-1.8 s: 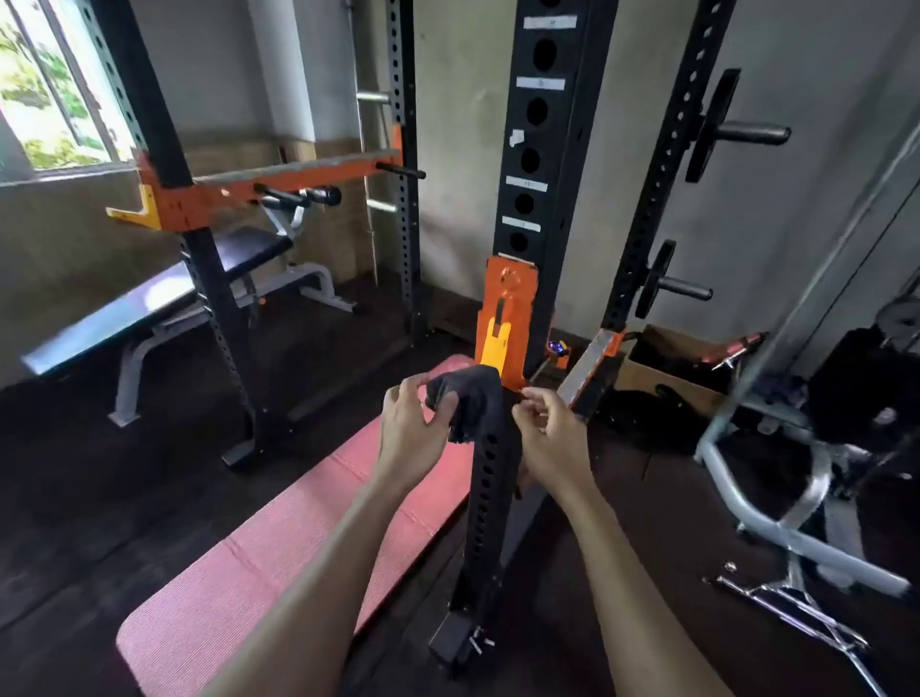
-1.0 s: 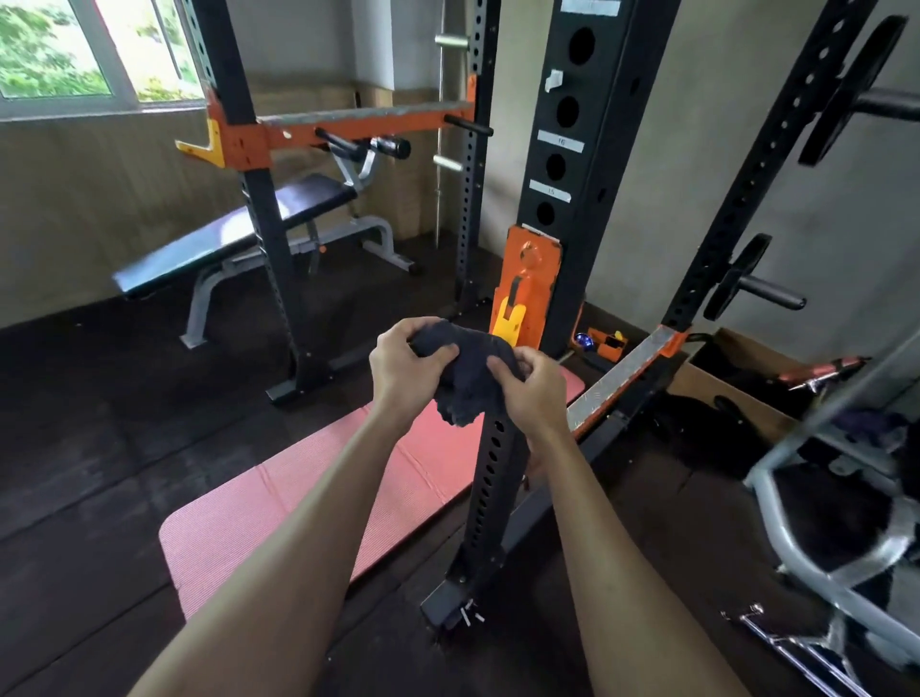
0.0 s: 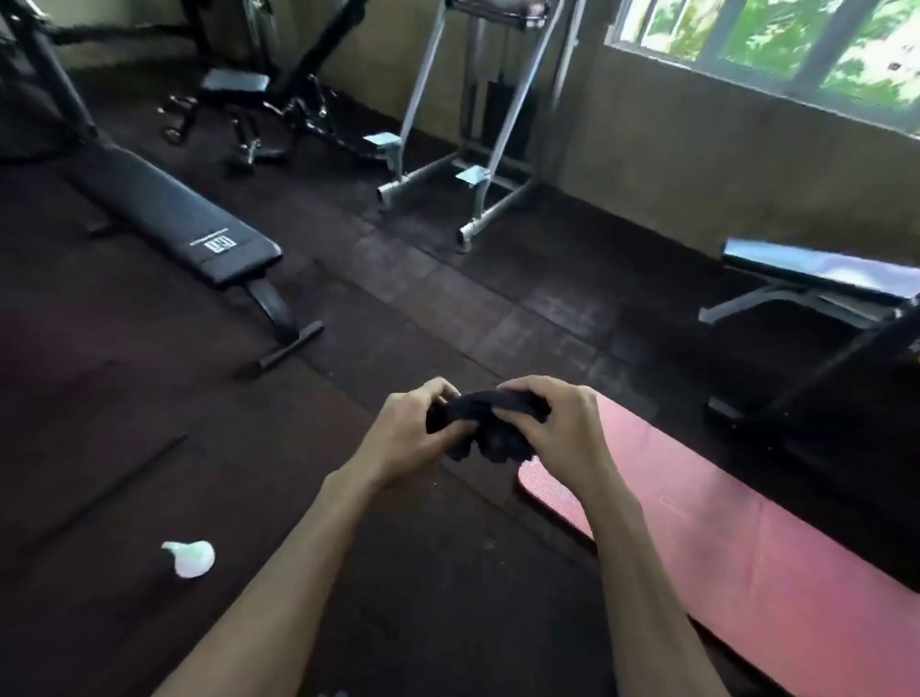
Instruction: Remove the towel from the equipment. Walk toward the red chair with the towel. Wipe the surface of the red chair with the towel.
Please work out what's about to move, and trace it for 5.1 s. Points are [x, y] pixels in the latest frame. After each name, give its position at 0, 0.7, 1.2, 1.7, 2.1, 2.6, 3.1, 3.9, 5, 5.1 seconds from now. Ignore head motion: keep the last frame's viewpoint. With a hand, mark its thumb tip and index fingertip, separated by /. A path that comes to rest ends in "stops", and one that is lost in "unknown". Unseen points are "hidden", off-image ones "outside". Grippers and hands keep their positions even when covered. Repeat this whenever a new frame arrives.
dark gray towel: [489, 423] outside outside hidden hidden hidden hidden hidden hidden hidden
left hand: [474, 428]/[460, 420] outside outside unknown
right hand: [503, 414]/[500, 399] outside outside unknown

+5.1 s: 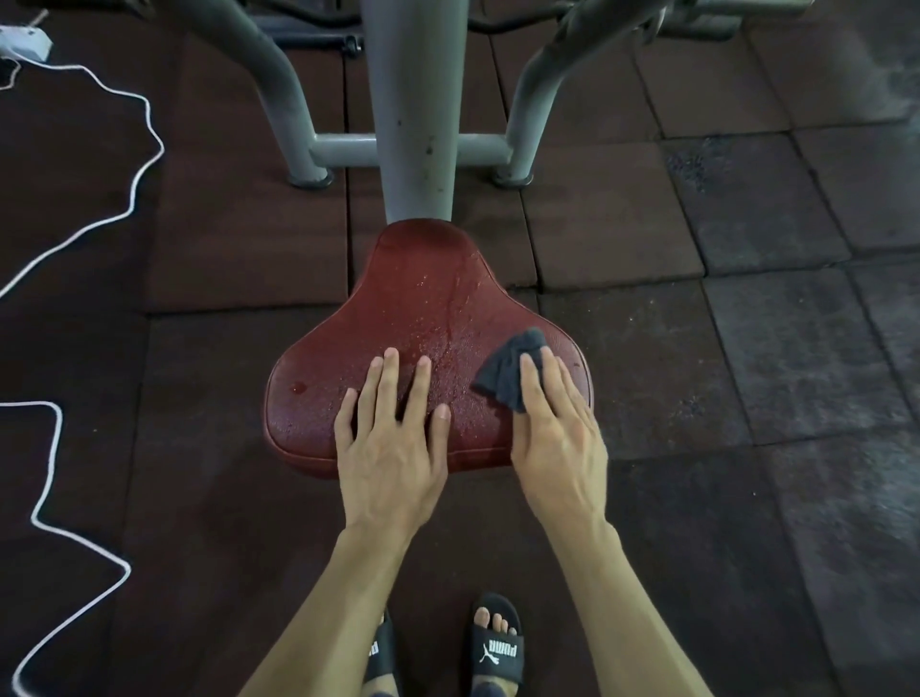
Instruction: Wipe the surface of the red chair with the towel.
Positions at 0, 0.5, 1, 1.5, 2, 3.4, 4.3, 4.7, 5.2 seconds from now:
dark gray towel: [520, 374] [548, 368] [478, 375] [455, 369] [431, 359] [310, 394] [305, 407] [315, 404] [326, 371]
left hand: [435, 406]/[415, 362] [430, 402]/[410, 361] [303, 401]/[266, 375] [291, 404]/[258, 380] [269, 417]/[259, 389] [244, 432]/[265, 398] [210, 409]/[256, 400] [207, 400]/[259, 398] [237, 368]/[268, 364]
right hand: [526, 408]/[535, 360] [552, 398]/[567, 358] [479, 404]/[491, 361] [452, 395]/[460, 343] [421, 378]/[436, 332] [306, 417]/[303, 371] [283, 409]/[307, 368] [310, 406]/[325, 360] [307, 393]/[328, 343]

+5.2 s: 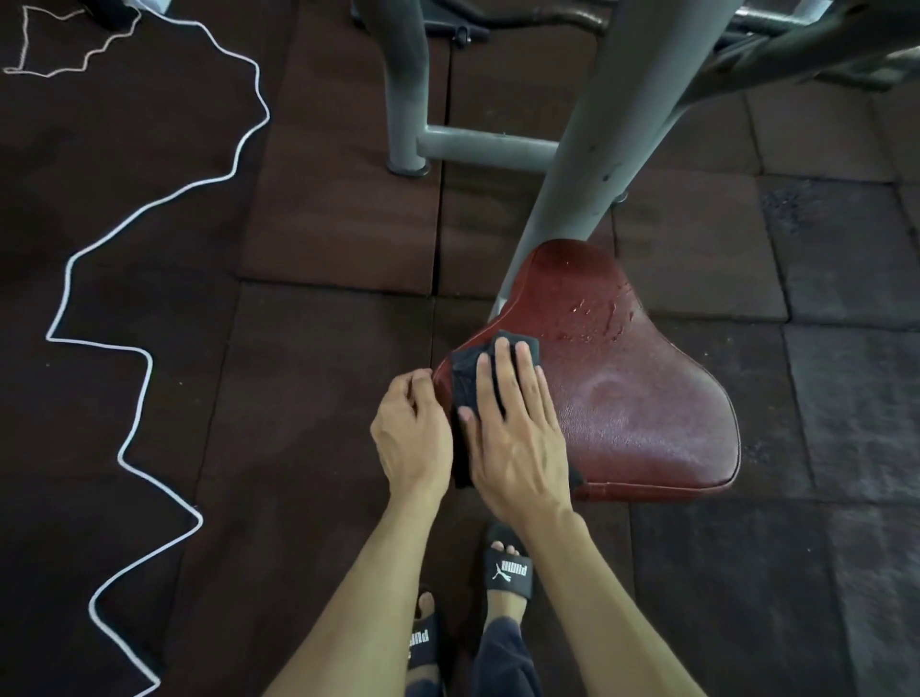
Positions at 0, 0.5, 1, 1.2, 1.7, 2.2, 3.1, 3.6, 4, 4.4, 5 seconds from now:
dark gray towel: [492, 385] [489, 371] [539, 376] [537, 342] [590, 330] [608, 309] [554, 300] [552, 272] [584, 265] [583, 267] [584, 323]
left hand: [411, 370]/[429, 367] [415, 355]/[438, 357] [463, 377]/[439, 348] [465, 378]/[442, 349] [486, 349]/[475, 329] [501, 330]/[492, 312] [499, 331]/[493, 312] [498, 331]/[491, 312] [499, 330]/[492, 313] [500, 332]/[491, 313] [466, 349]/[466, 335]
right hand: [473, 404]/[493, 357] [480, 397]/[484, 355] [535, 390]/[549, 350] [513, 345]/[532, 309] [564, 321]/[591, 291] [599, 302]/[631, 281] [543, 313]/[547, 280] [535, 270]/[535, 244] [577, 265]/[604, 249] [570, 261]/[594, 239] [578, 325]/[591, 283]

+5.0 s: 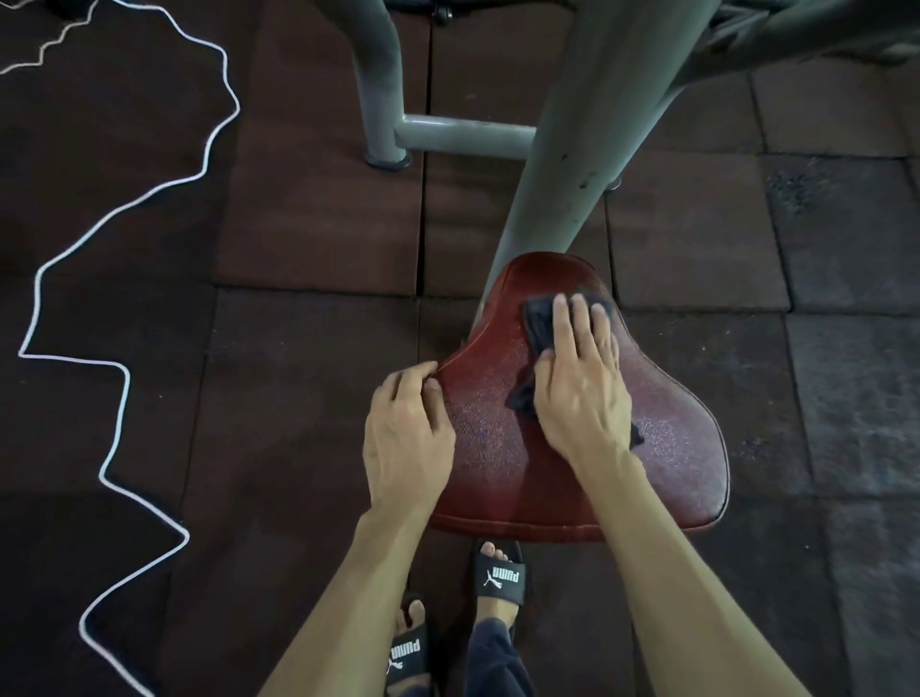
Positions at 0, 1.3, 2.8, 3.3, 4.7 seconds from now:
dark gray towel: [561, 348] [437, 435] [639, 414] [672, 411] [586, 312]
left hand: [431, 384]/[433, 366] [380, 455]/[383, 426] [564, 461]/[549, 408] [566, 461]/[549, 411] [525, 400]/[509, 361]
right hand: [553, 352]/[568, 303] [425, 458]/[429, 409] [625, 425]/[646, 388] [654, 420]/[677, 387] [575, 309]/[598, 273]

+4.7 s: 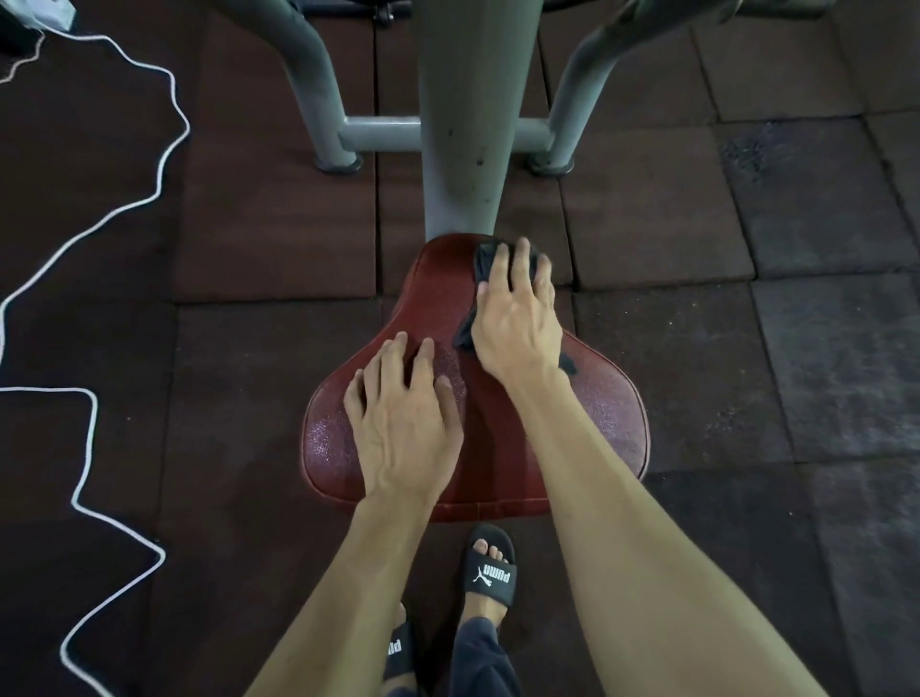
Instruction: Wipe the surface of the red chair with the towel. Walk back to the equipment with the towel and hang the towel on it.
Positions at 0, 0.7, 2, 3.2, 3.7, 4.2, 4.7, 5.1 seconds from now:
dark gray towel: [500, 290] [573, 381] [496, 454] hidden hidden hidden hidden hidden
left hand: [434, 381]/[419, 345] [422, 387]/[416, 347] [402, 463]/[394, 417] unknown
right hand: [487, 287]/[509, 250] [576, 405]/[587, 364] [488, 502]/[500, 442] unknown

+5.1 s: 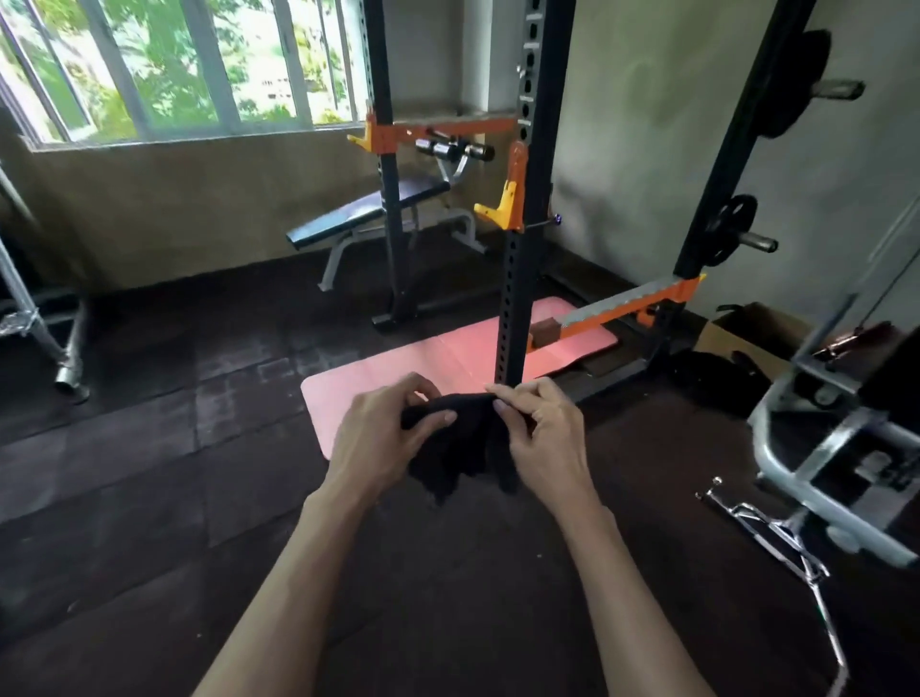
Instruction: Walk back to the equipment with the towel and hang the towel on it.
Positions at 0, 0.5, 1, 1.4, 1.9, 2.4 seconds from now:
dark gray towel: [461, 441] [459, 254] [480, 187] [488, 202] [487, 218] [487, 219]
left hand: [455, 412]/[437, 403] [455, 242]/[449, 233] [470, 174]/[476, 169] [491, 184]/[490, 178] [491, 205]/[492, 205] [476, 201]/[483, 202]
right hand: [502, 401]/[491, 380] [490, 229]/[484, 225] [499, 180]/[501, 182] [515, 198]/[513, 199] [507, 212]/[514, 213] [509, 212]/[519, 210]

